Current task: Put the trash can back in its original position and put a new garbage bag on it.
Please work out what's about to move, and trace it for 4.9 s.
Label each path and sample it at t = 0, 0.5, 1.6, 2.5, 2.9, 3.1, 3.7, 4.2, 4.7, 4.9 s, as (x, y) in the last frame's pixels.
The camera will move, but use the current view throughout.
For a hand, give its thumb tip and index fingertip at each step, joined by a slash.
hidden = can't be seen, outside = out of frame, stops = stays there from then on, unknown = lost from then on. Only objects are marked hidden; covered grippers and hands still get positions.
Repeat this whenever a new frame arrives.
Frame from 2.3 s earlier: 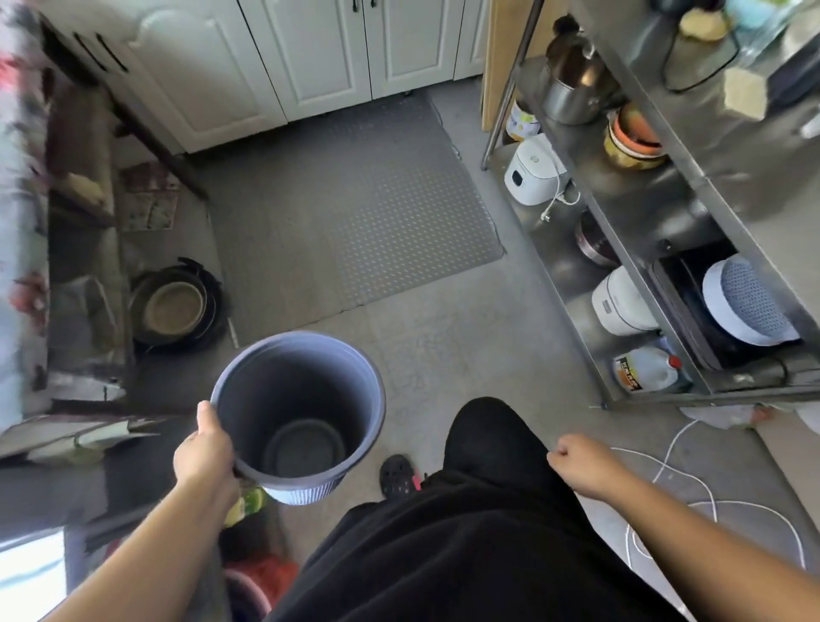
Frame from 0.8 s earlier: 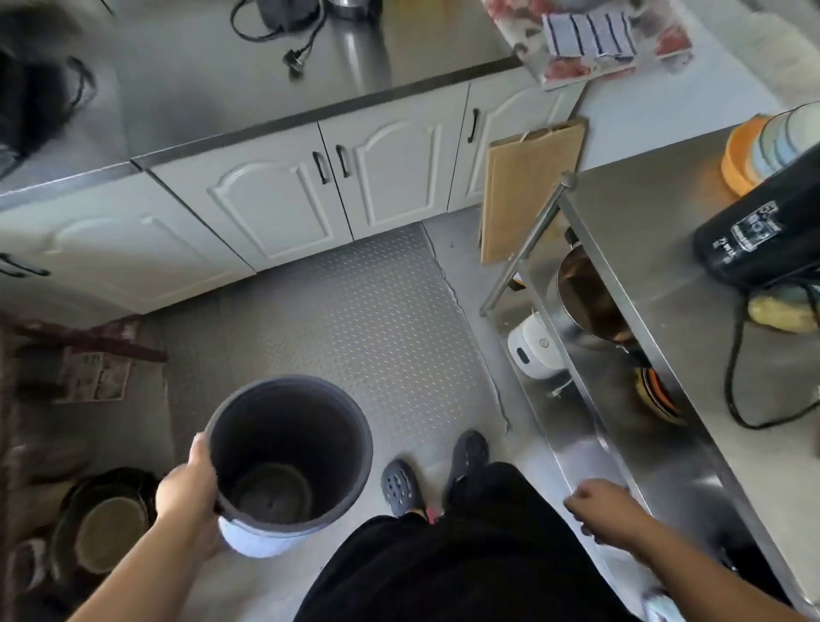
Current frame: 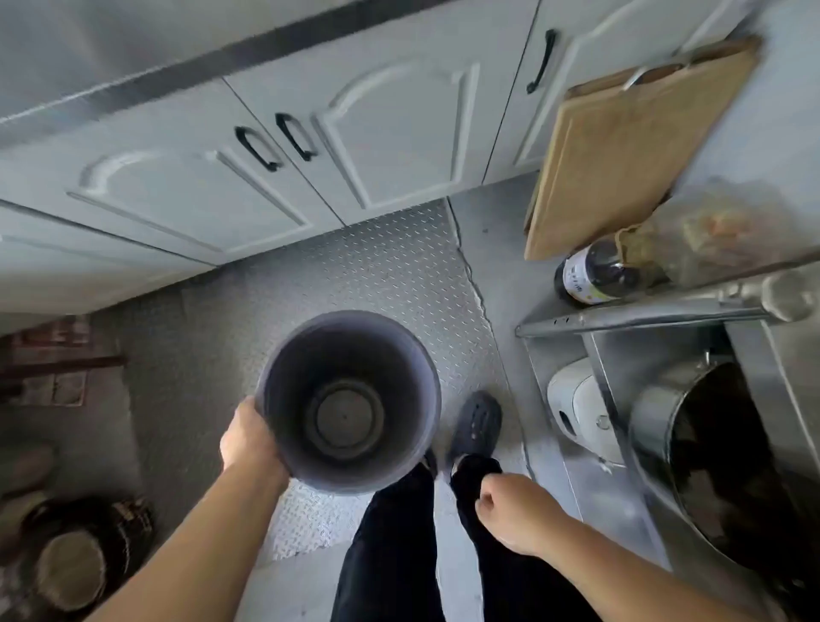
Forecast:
gray-purple plastic trash can: (348, 403) (440, 306) (456, 308) stops
left hand: (266, 411)/(277, 408) (387, 313)/(395, 314) (368, 392)/(365, 406) outside outside outside outside outside outside outside
right hand: (486, 499)/(499, 515) (454, 446)/(457, 456) (467, 448)/(475, 461) (356, 596)/outside outside outside outside outside outside outside

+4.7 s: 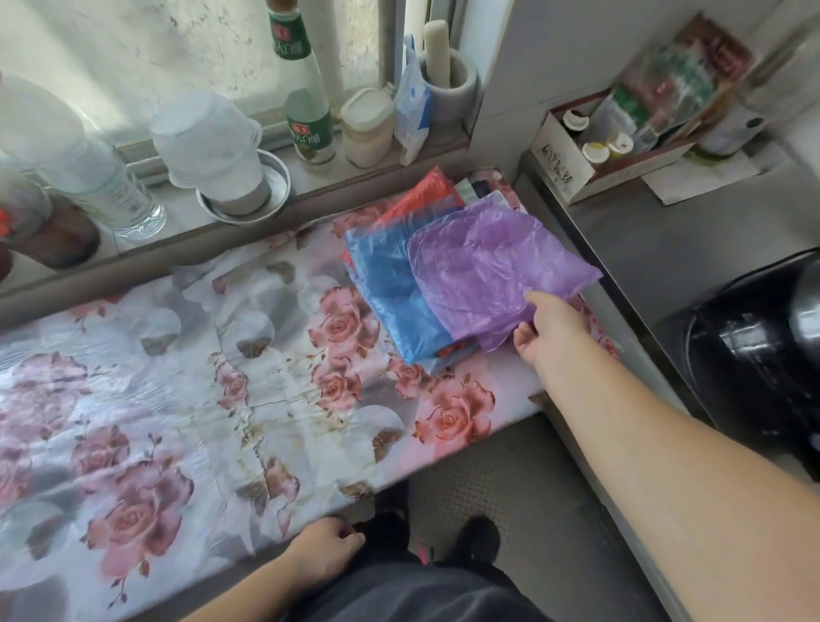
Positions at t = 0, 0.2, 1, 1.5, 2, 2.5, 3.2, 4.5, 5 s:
purple garbage bag: (497, 272) (495, 272) (508, 282) (558, 543) outside outside outside outside outside
left hand: (361, 535)/(354, 549) (361, 532)/(354, 545) (372, 540)/(364, 550) (378, 565)/(366, 581) outside outside outside outside outside
right hand: (519, 297)/(527, 304) (502, 288)/(505, 320) (558, 309)/(555, 292) (614, 596)/(607, 591) outside outside outside outside outside

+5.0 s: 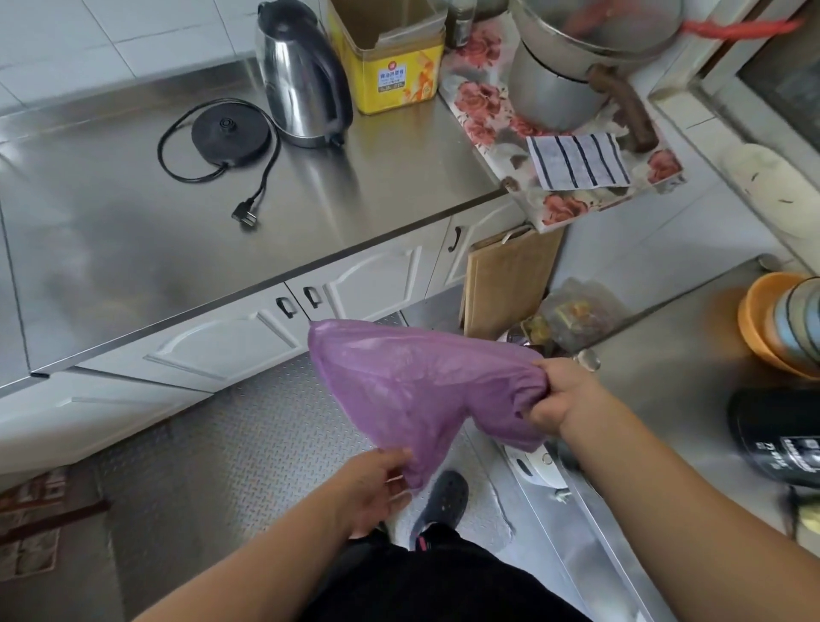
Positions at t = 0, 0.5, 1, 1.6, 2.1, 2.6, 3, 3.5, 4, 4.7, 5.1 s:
purple garbage bag: (423, 389) (452, 399) (426, 413) (432, 454) (431, 431) (430, 389) (423, 392) (427, 398) (424, 406) stops
left hand: (415, 455)/(418, 465) (397, 404)/(412, 420) (466, 419)/(452, 421) (410, 445)/(393, 459) (387, 440)/(393, 437) (409, 402)/(415, 398) (410, 403)/(414, 395) (396, 397)/(394, 398) (394, 413)/(389, 416) (377, 415)/(376, 424) (373, 404)/(377, 398)
right hand: (514, 369)/(511, 373) (496, 423)/(508, 396) (465, 420)/(455, 427) (459, 463)/(472, 456) (464, 429)/(463, 426) (446, 400)/(444, 395) (431, 396)/(431, 398) (454, 400)/(459, 400) (449, 416)/(450, 419) (465, 417)/(461, 423) (466, 401)/(463, 400)

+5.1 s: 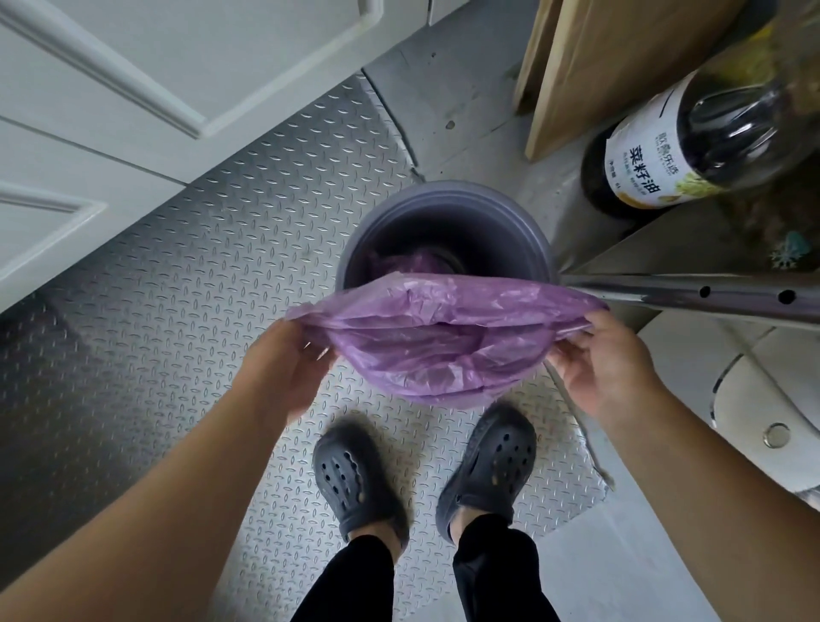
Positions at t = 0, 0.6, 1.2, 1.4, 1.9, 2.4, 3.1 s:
purple garbage bag: (445, 333) (441, 330) (455, 317) (454, 307) (446, 305) stops
left hand: (321, 336)/(330, 317) (351, 282)/(319, 258) (387, 242)/(380, 249) (388, 224)/(387, 222) (385, 209)/(387, 203) (312, 300)/(363, 321) (390, 399)/(398, 384)
right hand: (566, 310)/(557, 307) (541, 300)/(563, 286) (496, 271)/(503, 268) (534, 243)/(537, 230) (522, 216)/(520, 210) (564, 289)/(543, 298) (517, 325)/(505, 308)

